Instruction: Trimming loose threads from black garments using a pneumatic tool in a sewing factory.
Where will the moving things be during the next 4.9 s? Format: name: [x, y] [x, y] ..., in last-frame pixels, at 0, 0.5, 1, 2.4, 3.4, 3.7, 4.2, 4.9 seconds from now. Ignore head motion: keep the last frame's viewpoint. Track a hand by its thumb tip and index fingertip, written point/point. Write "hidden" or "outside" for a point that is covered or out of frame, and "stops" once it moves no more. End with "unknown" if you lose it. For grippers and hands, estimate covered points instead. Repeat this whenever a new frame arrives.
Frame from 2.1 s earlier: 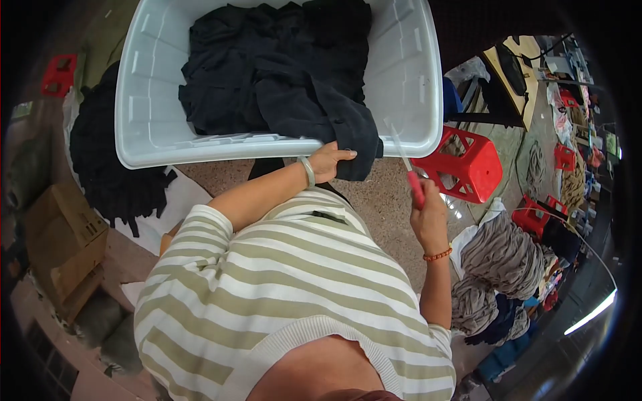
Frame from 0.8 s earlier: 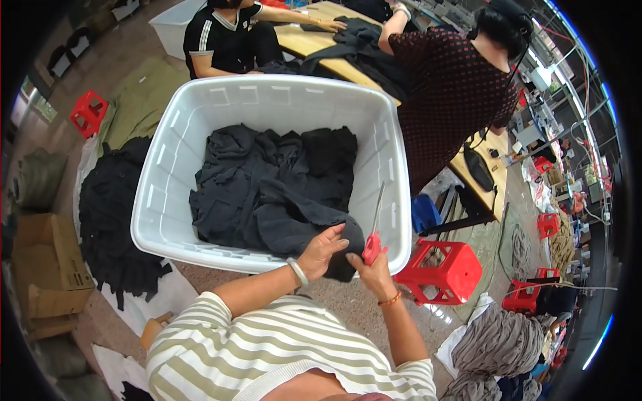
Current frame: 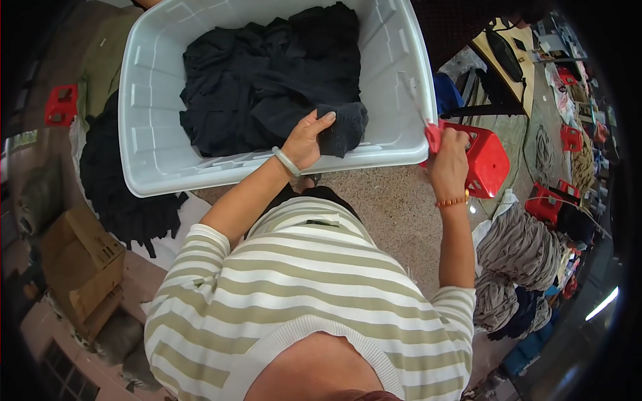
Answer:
red air blow gun: [433, 136] [404, 197] [410, 195] [391, 143] [321, 34] [294, 15] [354, 104] [378, 117]
black buttoned garment: [306, 110] [316, 112] [327, 116] [312, 102] [230, 34] [249, 69] [249, 53] hidden
left hand: [334, 115]/[345, 109] [350, 148]/[360, 132] [344, 189]/[350, 187] [294, 127]/[301, 92] [205, 69]/[203, 6] [257, 120]/[272, 82] [257, 32]/[263, 32] [295, 41]/[288, 37]
right hand: [436, 141]/[444, 137] [418, 206]/[420, 198] [418, 208]/[424, 203] [386, 156]/[380, 144] [275, 60]/[281, 39] [258, 48]/[266, 31] [346, 108]/[364, 120] [374, 124]/[381, 130]

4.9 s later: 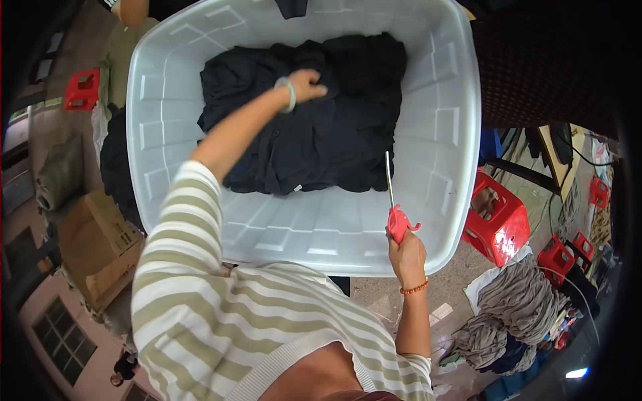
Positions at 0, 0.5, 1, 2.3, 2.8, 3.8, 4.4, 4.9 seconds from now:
red air blow gun: [398, 224] [385, 225] [387, 223] [312, 169] [302, 183] [315, 192] [299, 193] [158, 207]
black buttoned garment: [286, 125] [272, 134] [267, 125] [267, 115] [263, 119] [234, 141] [159, 207] [142, 261]
left hand: [327, 93]/[319, 82] [320, 170]/[317, 164] [280, 138]/[269, 125] [289, 157]/[279, 156] [283, 158]/[278, 161] [251, 154]/[262, 152] [108, 174]/[131, 153] [99, 290]/[118, 261]
right hand: [391, 234]/[397, 238] [380, 237]/[388, 237] [387, 235]/[398, 230] [312, 179]/[323, 169] [305, 190]/[316, 179] [322, 201]/[334, 188] [290, 212]/[312, 207] [181, 236]/[169, 216]

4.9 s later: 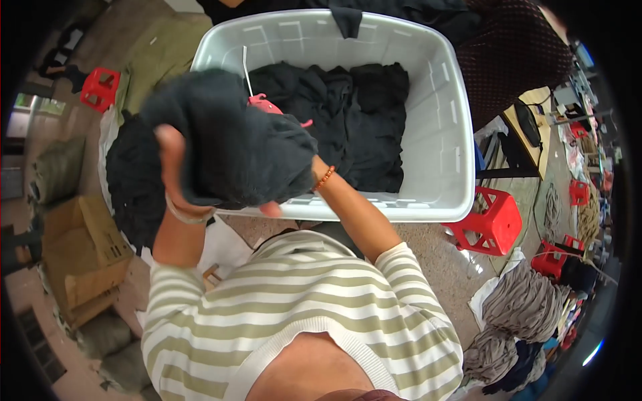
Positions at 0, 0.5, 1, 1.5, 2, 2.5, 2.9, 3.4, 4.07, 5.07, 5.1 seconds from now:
red air blow gun: [267, 105] [307, 149] [421, 143] [415, 148] [392, 169] [386, 162] [383, 161] [412, 103] [552, 49] [408, 148] [409, 149]
black buttoned garment: [236, 140] [303, 159] outside hidden hidden hidden hidden hidden hidden hidden hidden
black buttoned garment: hidden hidden hidden [339, 126] [339, 126] [342, 131] [350, 125] [380, 110] [362, 51] [319, 136] [321, 136]
left hand: [180, 129]/[232, 108] [310, 154]/[323, 152] outside [332, 107]/[321, 107] [316, 172]/[300, 161] [339, 167]/[323, 161] [358, 169]/[354, 170] [387, 174]/[374, 139] [245, 37]/[254, 27] [302, 177]/[294, 186] [304, 171]/[295, 185]
right hand: [277, 140]/[269, 120] [317, 186]/[302, 170] [413, 158]/[409, 151] [408, 155]/[405, 162] [389, 178]/[390, 184] [379, 177]/[385, 171] [376, 180]/[383, 172] [401, 117]/[403, 126] [556, 49]/[534, 28] [404, 165]/[414, 164] [405, 166]/[415, 165]

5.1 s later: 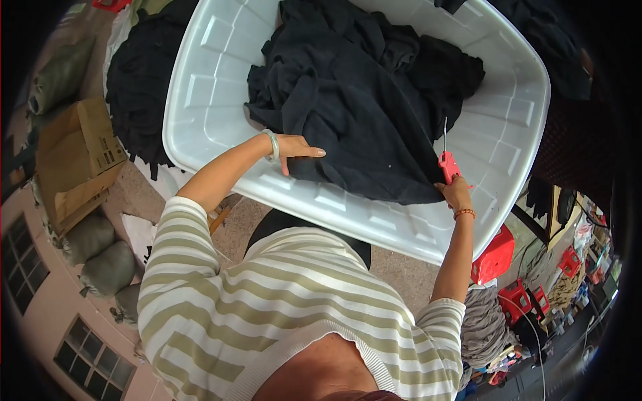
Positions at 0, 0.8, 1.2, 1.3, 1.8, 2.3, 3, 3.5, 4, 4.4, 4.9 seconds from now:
red air blow gun: [448, 166] [421, 131] [369, 58] [354, 50] [383, 108] [385, 123] [358, 63] [387, 147] [370, 154] [392, 164] [411, 183]
black buttoned garment: [356, 122] [346, 91] [349, 90] [345, 91] [354, 96] [354, 96] [354, 96] [354, 96] [354, 96] [359, 105] [412, 88]
left hand: [321, 152]/[307, 157] [331, 131]/[332, 126] [335, 146]/[324, 129] [344, 142]/[337, 118] [346, 94]/[342, 71] unknown
right hand: [435, 182]/[446, 185] [416, 144]/[422, 145] [362, 68]/[376, 71] [350, 63]/[362, 64] [387, 113]/[391, 103] [383, 130]/[384, 133] [366, 71]/[373, 70] [395, 154]/[400, 150] [381, 164]/[385, 161] [400, 171]/[404, 168] [421, 196]/[422, 191]

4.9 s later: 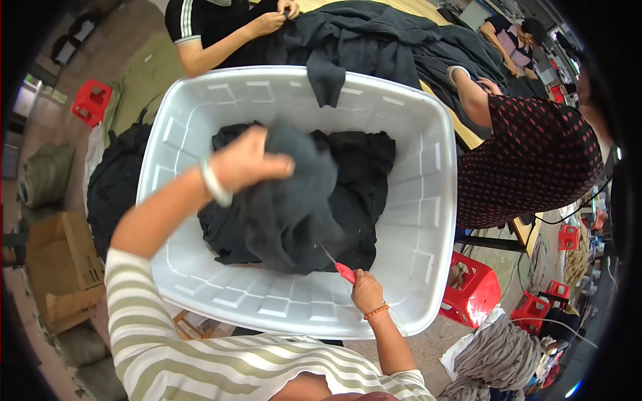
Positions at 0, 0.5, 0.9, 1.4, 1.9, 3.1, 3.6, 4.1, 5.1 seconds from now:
red air blow gun: [345, 273] [366, 267] [363, 280] [339, 259] [329, 261] [289, 248] [268, 210] [306, 267] [235, 281]
black buttoned garment: [291, 200] [332, 113] [335, 99] stops
black buttoned garment: hidden [264, 204] [264, 204] [245, 219] [241, 217] [236, 229] [236, 228] [220, 213] [181, 237]
left hand: [294, 167]/[305, 147] [380, 95]/[373, 60] [274, 221]/[259, 202] [281, 262]/[283, 259] [241, 209]/[234, 198] [264, 261]/[265, 256] [264, 267]/[266, 262] [233, 221]/[240, 208] [167, 231]/[184, 207]
right hand: [358, 281]/[357, 276] [379, 277]/[375, 268] [373, 285]/[369, 277] [352, 263]/[347, 256] [342, 263]/[336, 257] [297, 246]/[300, 241] [281, 212]/[282, 210] [317, 265]/[318, 261] [255, 281]/[230, 266]

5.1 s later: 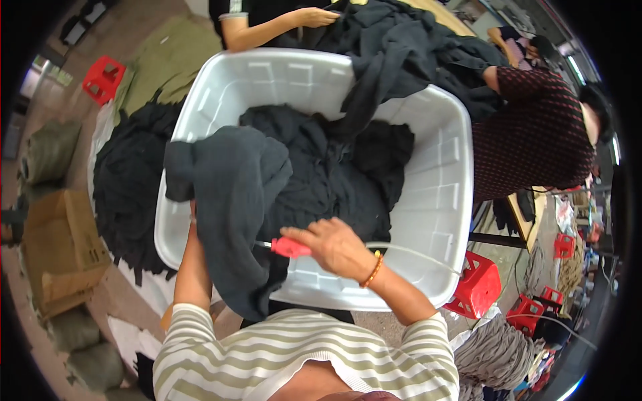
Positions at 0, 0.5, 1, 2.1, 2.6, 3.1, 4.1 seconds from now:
red air blow gun: [290, 247] [389, 262] [403, 256] [350, 237] [333, 223] [344, 179] [290, 229]
black buttoned garment: [233, 200] [329, 167] hidden hidden hidden hidden hidden
black buttoned garment: hidden hidden [328, 180] [290, 192] [289, 189] [290, 193] [282, 194]
left hand: [213, 195]/[230, 174] [357, 61]/[343, 42] [400, 56]/[400, 47] [264, 205]/[270, 199] [301, 201]/[301, 186] [270, 219]/[278, 208] [256, 227]/[256, 227]
right hand: [310, 247]/[288, 230] [397, 272]/[395, 255] [410, 264]/[407, 248] [359, 244]/[353, 232] [344, 230]/[341, 221] [349, 185]/[354, 183] [306, 229]/[303, 226]

